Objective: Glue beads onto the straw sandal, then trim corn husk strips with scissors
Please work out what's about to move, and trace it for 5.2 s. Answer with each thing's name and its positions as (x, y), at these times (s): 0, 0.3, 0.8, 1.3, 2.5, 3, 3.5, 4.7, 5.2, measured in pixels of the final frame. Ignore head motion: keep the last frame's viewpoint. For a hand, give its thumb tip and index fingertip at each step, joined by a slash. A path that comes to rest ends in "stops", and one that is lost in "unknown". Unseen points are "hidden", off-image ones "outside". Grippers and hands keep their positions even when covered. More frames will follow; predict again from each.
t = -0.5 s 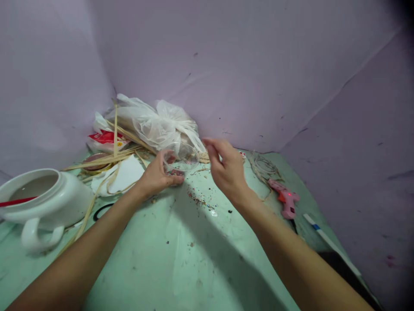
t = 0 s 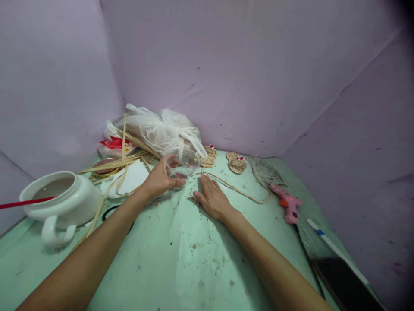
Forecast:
right hand: (195, 193)/(202, 177) (199, 223)/(189, 202) (205, 220)/(202, 196) (182, 212)/(192, 203) (210, 149)/(209, 159) (172, 141)/(183, 150) (177, 148)/(178, 148) (200, 198)/(206, 180) (211, 202)/(201, 189)

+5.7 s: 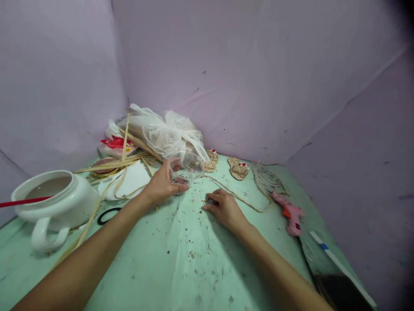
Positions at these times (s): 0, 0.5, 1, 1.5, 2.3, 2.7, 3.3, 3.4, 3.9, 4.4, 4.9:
small straw sandal: (238, 168) (238, 168) (238, 168) (238, 168) (238, 168) (238, 168) (238, 168) (239, 167) (245, 152) (240, 167) (240, 165)
right hand: (204, 207)/(206, 202) (209, 201)/(205, 202) (215, 162)/(209, 163) (205, 158)/(193, 150) (204, 203)/(199, 202) (215, 173)/(203, 166) (244, 154)/(244, 153) (239, 156)/(238, 155) (262, 144)/(258, 142) (252, 160)/(251, 159) (238, 177)/(241, 177)

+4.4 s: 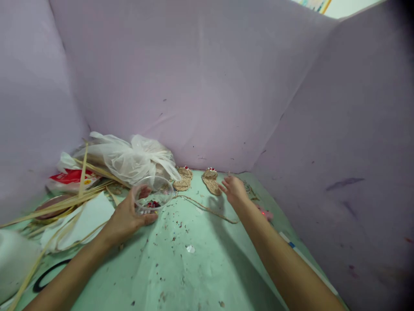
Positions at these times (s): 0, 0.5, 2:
clear plastic cup: (153, 195) (154, 196) (230, 172)
left hand: (157, 212)/(148, 187) (158, 211)/(148, 187) (232, 180)/(212, 159)
right hand: (220, 174)/(220, 172) (211, 192)/(215, 191) outside

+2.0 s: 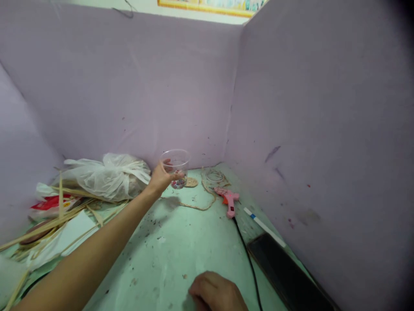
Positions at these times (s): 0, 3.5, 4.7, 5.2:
clear plastic cup: (176, 168) (215, 177) stops
black-handled scissors: (36, 283) (65, 276) hidden (81, 255)
left hand: (184, 174)/(171, 160) outside/(55, 290) unknown
right hand: (201, 295)/(190, 297) (187, 300)/(183, 294) (213, 155)/(213, 155) (174, 187)/(174, 183)

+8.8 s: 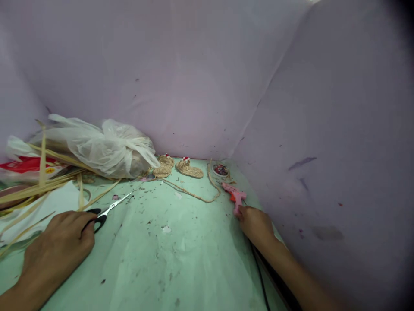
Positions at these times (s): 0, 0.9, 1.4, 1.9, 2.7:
black-handled scissors: (103, 213) (99, 211) (97, 216) (97, 216) (73, 215)
white plastic bag of husks: (109, 149) (109, 149) (109, 149) (113, 150) (119, 153)
left hand: (94, 223)/(97, 219) (91, 217)/(98, 217) (94, 185)/(103, 181) unknown
right hand: (240, 211)/(240, 216) (186, 225)/(187, 227) unknown

